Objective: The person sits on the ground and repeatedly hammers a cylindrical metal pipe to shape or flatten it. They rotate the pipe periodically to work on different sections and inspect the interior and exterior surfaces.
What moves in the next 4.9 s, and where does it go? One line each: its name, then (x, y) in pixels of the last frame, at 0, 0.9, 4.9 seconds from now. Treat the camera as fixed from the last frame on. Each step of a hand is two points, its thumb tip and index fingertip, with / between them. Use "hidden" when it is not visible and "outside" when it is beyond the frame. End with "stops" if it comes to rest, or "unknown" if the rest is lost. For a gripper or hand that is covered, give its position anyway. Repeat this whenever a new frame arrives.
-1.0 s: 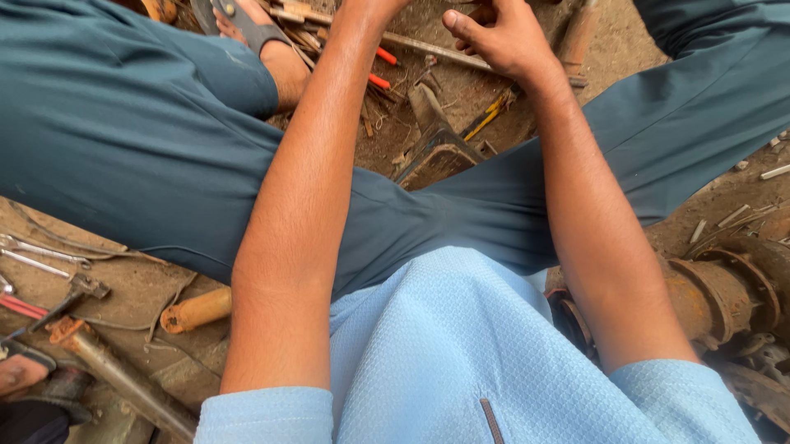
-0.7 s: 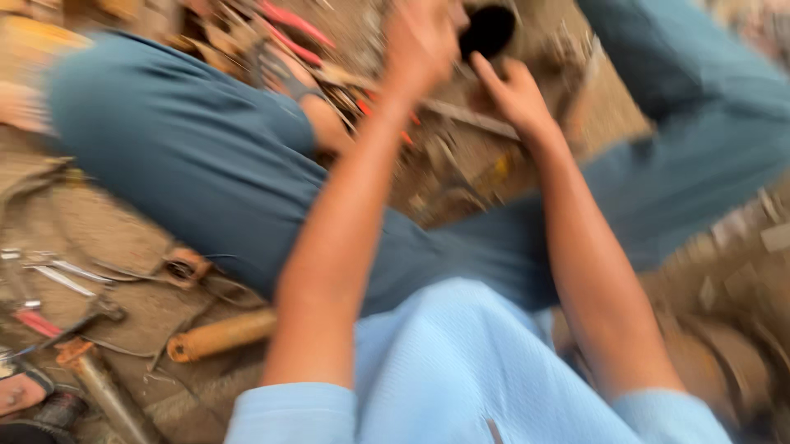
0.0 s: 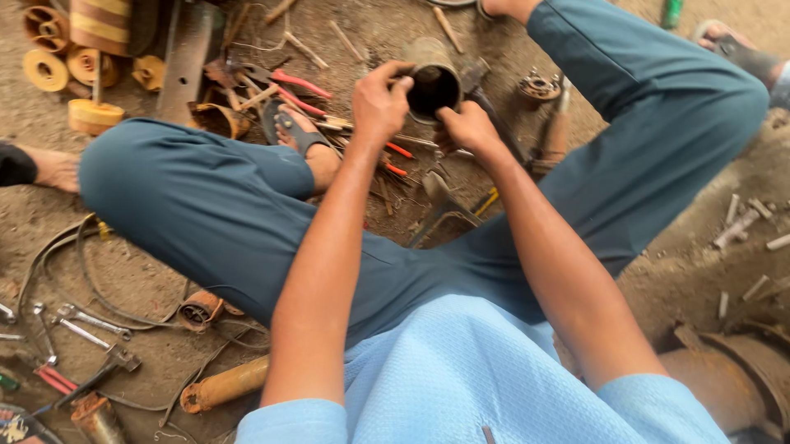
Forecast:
left hand: (410, 79)/(413, 63) (405, 75)/(398, 73) unknown

